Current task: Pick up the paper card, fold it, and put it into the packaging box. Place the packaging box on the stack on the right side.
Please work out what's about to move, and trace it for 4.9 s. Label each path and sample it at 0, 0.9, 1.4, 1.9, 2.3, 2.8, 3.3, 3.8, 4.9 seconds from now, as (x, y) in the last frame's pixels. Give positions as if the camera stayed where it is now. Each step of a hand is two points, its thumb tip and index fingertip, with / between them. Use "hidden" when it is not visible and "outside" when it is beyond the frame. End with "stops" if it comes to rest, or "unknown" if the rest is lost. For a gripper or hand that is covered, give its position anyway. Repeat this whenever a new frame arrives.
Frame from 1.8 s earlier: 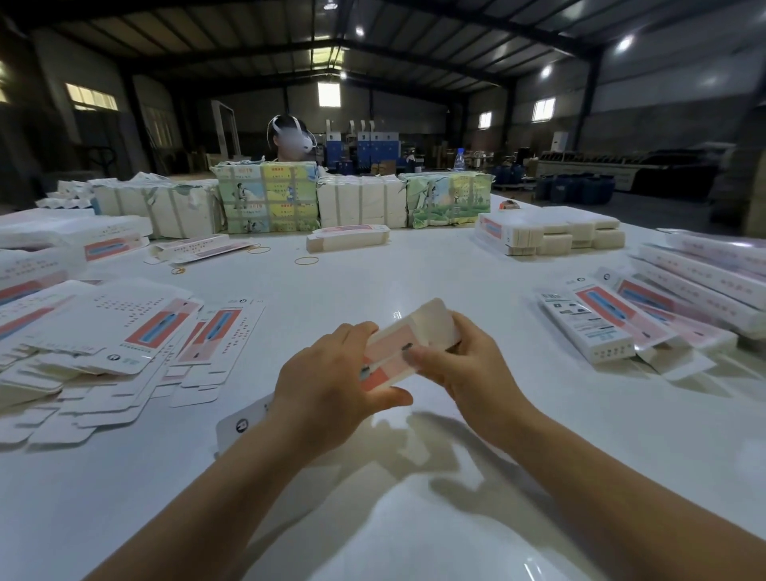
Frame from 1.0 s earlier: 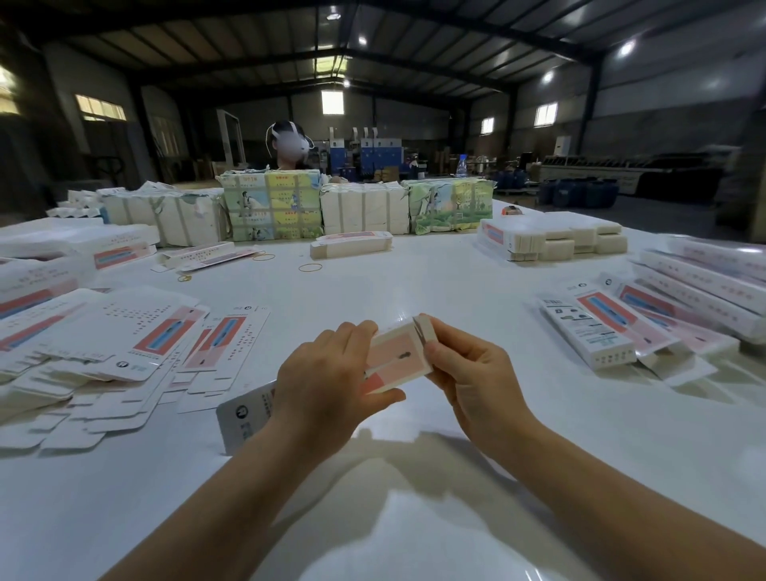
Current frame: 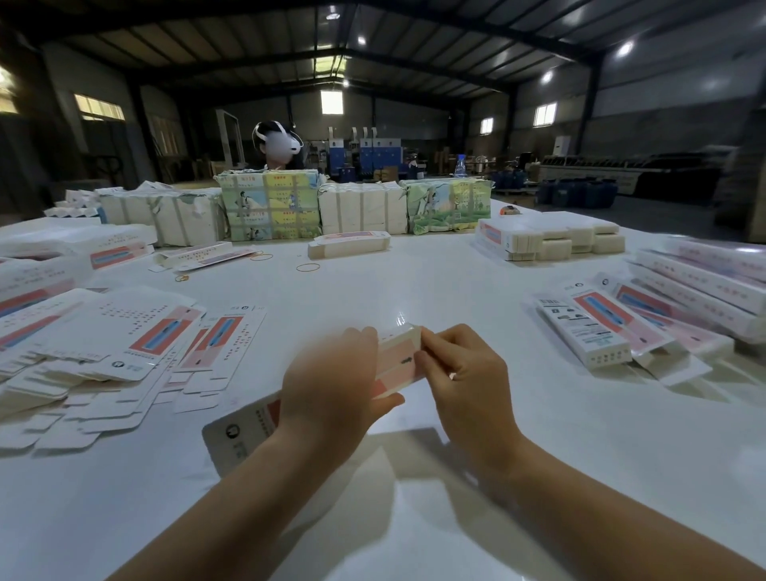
white and pink toothbrush box: (323, 391) (345, 376) (650, 199) (722, 252) (669, 313) stops
white and pink toothbrush box: (138, 332) (138, 332) (138, 332) (138, 332) (138, 332) (138, 332) (126, 329) (168, 308) (330, 373)
left hand: (392, 423)/(357, 355) (389, 407)/(369, 339) unknown
right hand: (424, 343)/(411, 331) (384, 403)/(370, 336) (682, 229)/(698, 202) (736, 253)/(749, 218) (409, 361)/(399, 349) (393, 381)/(381, 375) (401, 398)/(387, 391) (394, 385)/(382, 378) (413, 355)/(393, 349)

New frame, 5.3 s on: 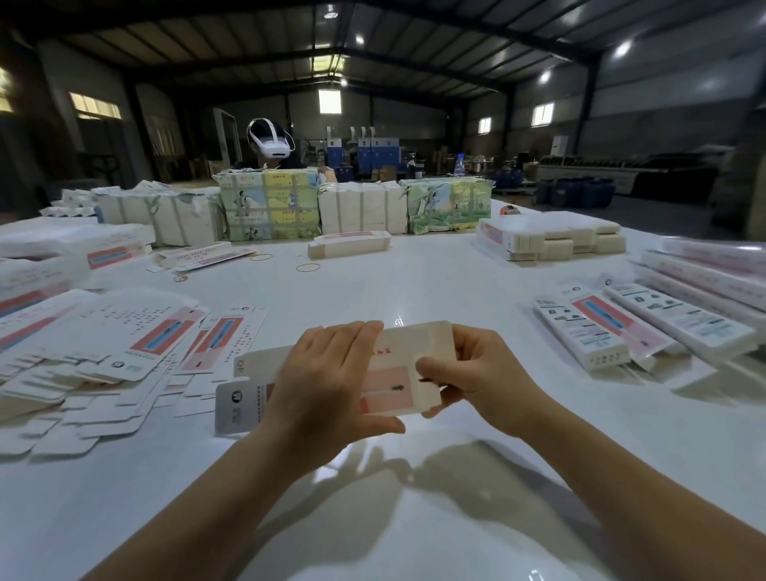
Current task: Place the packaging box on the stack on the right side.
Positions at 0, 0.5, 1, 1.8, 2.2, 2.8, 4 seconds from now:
white and pink toothbrush box: (337, 380) (348, 374) (337, 344) (347, 377) (351, 373) (359, 383) (337, 373)
left hand: (396, 433)/(366, 337) (383, 428)/(359, 338) (383, 374)/(346, 315) (395, 406)/(373, 345) (411, 391)/(376, 337) (414, 385)/(376, 351) (377, 392)/(347, 333)
right hand: (418, 362)/(404, 345) (435, 349)/(421, 346) (435, 342)/(423, 307) (425, 357)/(419, 354) (423, 346)/(441, 279) (417, 345)/(415, 312) (438, 325)/(419, 325)

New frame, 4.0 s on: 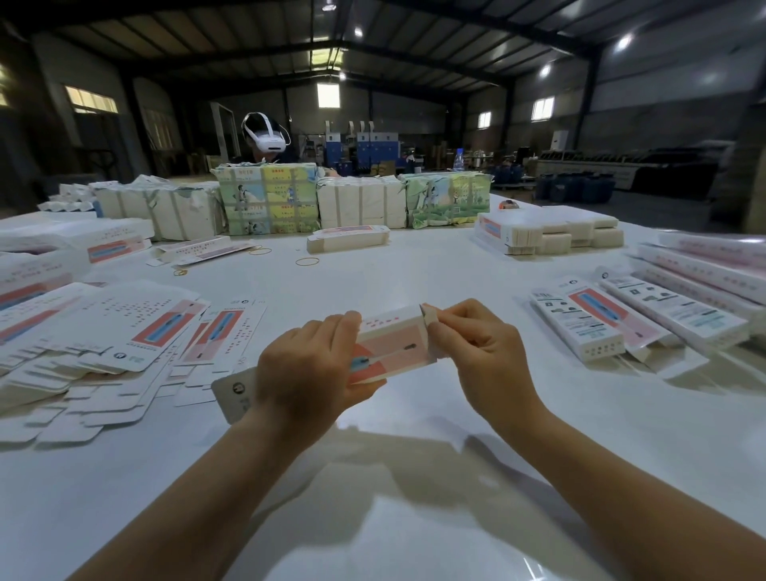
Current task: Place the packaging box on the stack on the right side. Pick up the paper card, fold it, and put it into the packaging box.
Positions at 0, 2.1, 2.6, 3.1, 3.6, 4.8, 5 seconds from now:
white and pink toothbrush box: (333, 362) (659, 241) (696, 284) hidden hidden (636, 294) (636, 294)
white and pink toothbrush box: (140, 329) (140, 329) (140, 329) (140, 329) (127, 328) (343, 374) (333, 383)
right hand: (433, 316)/(414, 316) (637, 265)/(633, 244) (630, 272)/(634, 249) (394, 381)/(387, 384) (399, 394)/(387, 383) (423, 340)/(410, 348) (409, 347)/(395, 353)

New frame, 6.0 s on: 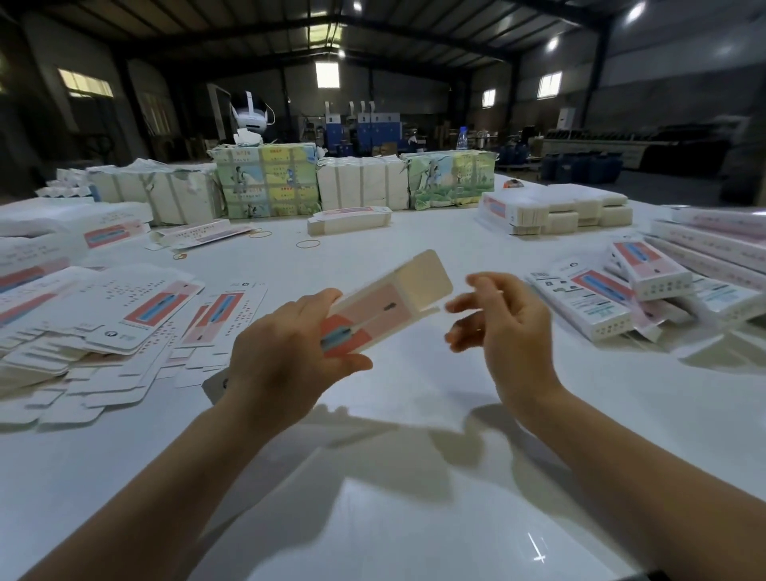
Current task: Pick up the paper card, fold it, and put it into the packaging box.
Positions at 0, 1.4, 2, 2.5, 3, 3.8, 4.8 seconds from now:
white and pink toothbrush box: (333, 333) (372, 347) (308, 383) (315, 366) (294, 365) (304, 385) (377, 338)
left hand: (367, 358)/(340, 295) (410, 367)/(385, 318) (400, 362)/(373, 317) (387, 361)/(366, 302) (378, 345)/(361, 299) (391, 335)/(361, 302) (362, 379)/(341, 307)
right hand: (474, 283)/(460, 287) (417, 323)/(450, 261) (399, 328)/(379, 316) (406, 319)/(393, 295) (411, 333)/(394, 323) (408, 335)/(403, 345) (392, 365)/(394, 306)

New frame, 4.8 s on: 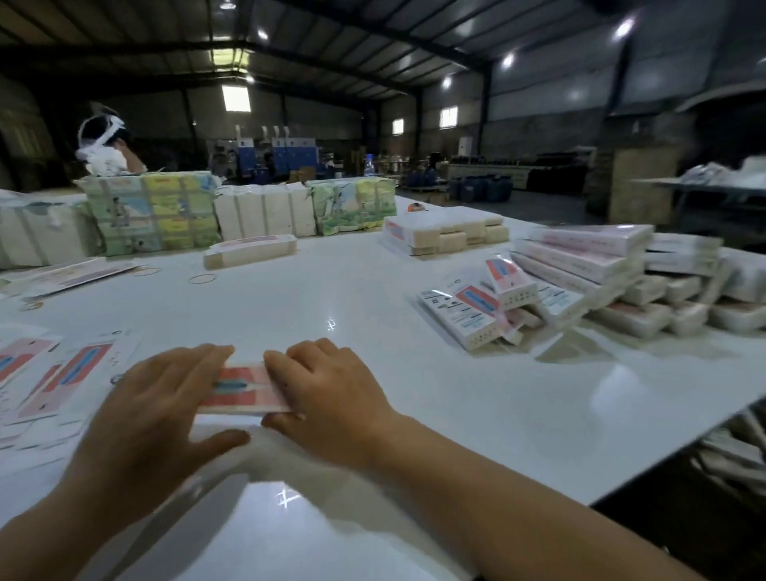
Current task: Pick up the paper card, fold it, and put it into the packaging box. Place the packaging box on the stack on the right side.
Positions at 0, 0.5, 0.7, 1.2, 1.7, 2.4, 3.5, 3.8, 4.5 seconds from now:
white and pink toothbrush box: (227, 388) (374, 331) (426, 311) (542, 265) stops
white and pink toothbrush box: outside outside outside outside outside outside (229, 419) (230, 405) (230, 413)

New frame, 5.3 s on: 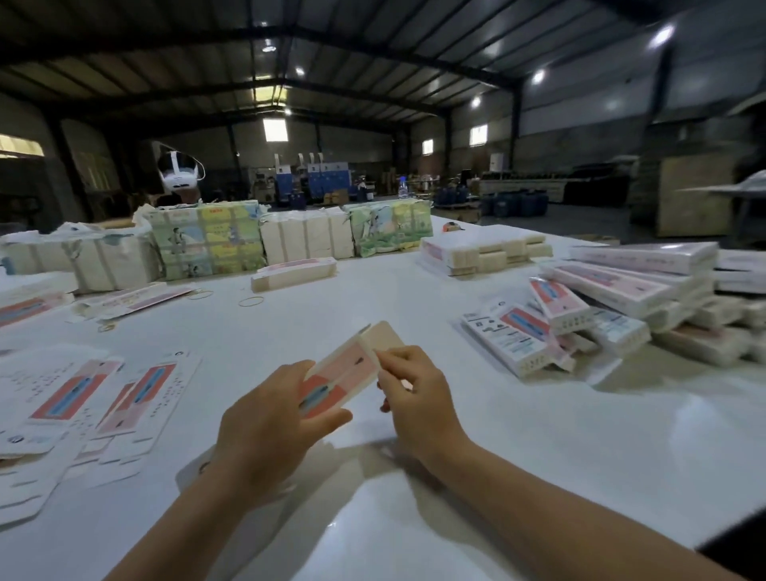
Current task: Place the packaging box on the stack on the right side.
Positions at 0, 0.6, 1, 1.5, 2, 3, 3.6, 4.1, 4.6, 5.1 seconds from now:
white and pink toothbrush box: (299, 401) (292, 422) (293, 425) (292, 417) (276, 434) (270, 426) (276, 436) (273, 440) (508, 210) (596, 261)
left hand: (349, 408)/(322, 362) (343, 419)/(322, 376) (351, 424)/(329, 388) (348, 422)/(327, 370) (352, 424)/(324, 371) (326, 450)/(306, 386) (333, 478)/(310, 408) (337, 439)/(326, 385) (312, 433)/(291, 418) (314, 430)/(303, 421)
right hand: (381, 363)/(364, 349) (372, 370)/(370, 360) (391, 340)/(390, 302) (362, 359)/(347, 349) (364, 379)/(357, 377) (384, 376)/(362, 376) (374, 380)/(380, 400) (351, 441)/(317, 374) (527, 228)/(528, 206) (591, 264)/(591, 241)

